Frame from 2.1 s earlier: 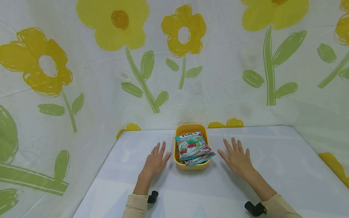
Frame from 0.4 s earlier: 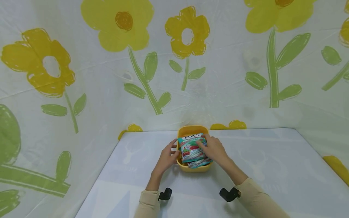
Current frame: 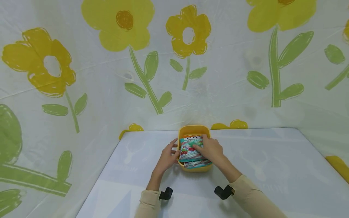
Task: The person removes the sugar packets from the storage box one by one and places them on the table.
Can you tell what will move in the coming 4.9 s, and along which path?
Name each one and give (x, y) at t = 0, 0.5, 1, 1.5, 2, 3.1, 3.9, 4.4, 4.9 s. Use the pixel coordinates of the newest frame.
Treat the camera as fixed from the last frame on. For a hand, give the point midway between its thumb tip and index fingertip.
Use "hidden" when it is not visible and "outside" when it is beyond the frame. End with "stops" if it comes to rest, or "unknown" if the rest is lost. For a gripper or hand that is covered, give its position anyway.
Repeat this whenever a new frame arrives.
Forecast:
teal Fox's candy packet: (193, 149) (193, 147) (193, 147) (193, 148) (194, 146) (195, 144) (200, 142) (207, 141) (213, 141)
right hand: (197, 142) (196, 142) (194, 139) (193, 140) (193, 139) (196, 136) (205, 133) (213, 133) (220, 133)

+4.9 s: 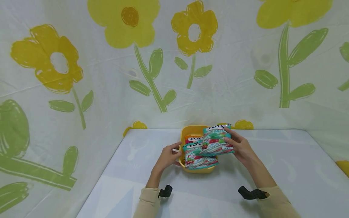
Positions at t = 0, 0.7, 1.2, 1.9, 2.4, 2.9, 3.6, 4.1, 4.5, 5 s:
teal Fox's candy packet: (217, 140) (226, 138) (232, 137) (235, 137) (230, 140) (229, 141) (229, 143) stops
right hand: (225, 133) (235, 132) (241, 131) (243, 132) (236, 134) (235, 135) (234, 136) (233, 141) (233, 143) (232, 144)

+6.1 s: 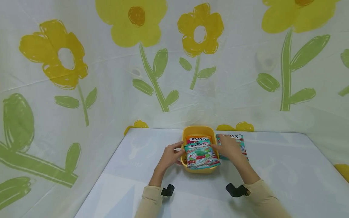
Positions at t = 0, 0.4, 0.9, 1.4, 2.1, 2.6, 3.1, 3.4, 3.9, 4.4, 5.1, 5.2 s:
teal Fox's candy packet: (201, 155) (201, 155) (198, 155) (199, 155) (199, 154) (200, 154) (201, 153) (201, 149) (200, 147) (197, 149) stops
right hand: (214, 142) (202, 144) (194, 149) (196, 151) (198, 151) (200, 148) (201, 144) (202, 138) (199, 137) (192, 140) stops

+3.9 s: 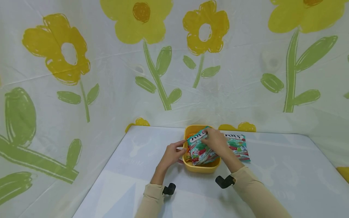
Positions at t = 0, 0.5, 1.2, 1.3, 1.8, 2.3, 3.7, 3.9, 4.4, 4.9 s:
teal Fox's candy packet: (202, 147) (199, 148) (199, 149) (199, 149) (199, 148) (200, 148) (211, 148) (214, 148) (221, 147) (227, 146)
right hand: (201, 137) (194, 139) (194, 140) (194, 140) (197, 141) (201, 140) (215, 138) (218, 138) (225, 138) (232, 136)

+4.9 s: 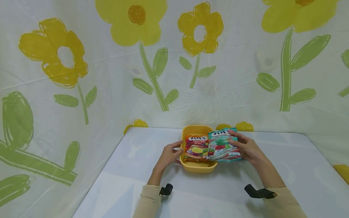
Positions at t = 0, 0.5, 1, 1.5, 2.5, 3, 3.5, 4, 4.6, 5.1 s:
teal Fox's candy packet: (224, 145) (232, 145) (241, 146) (247, 146) (254, 146) (256, 147) (256, 149) stops
right hand: (229, 136) (239, 135) (248, 136) (255, 136) (261, 136) (265, 137) (263, 140) (259, 143) (259, 145) (259, 147)

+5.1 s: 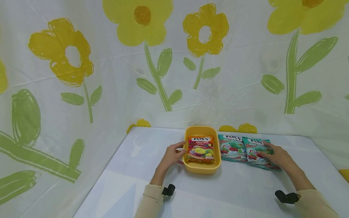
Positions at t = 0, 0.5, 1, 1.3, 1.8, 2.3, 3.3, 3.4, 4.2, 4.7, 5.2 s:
right hand: (262, 149) (262, 149) (261, 149) (255, 148) (248, 147) (236, 146) (221, 143) (219, 143) (201, 146) (196, 148) (195, 146)

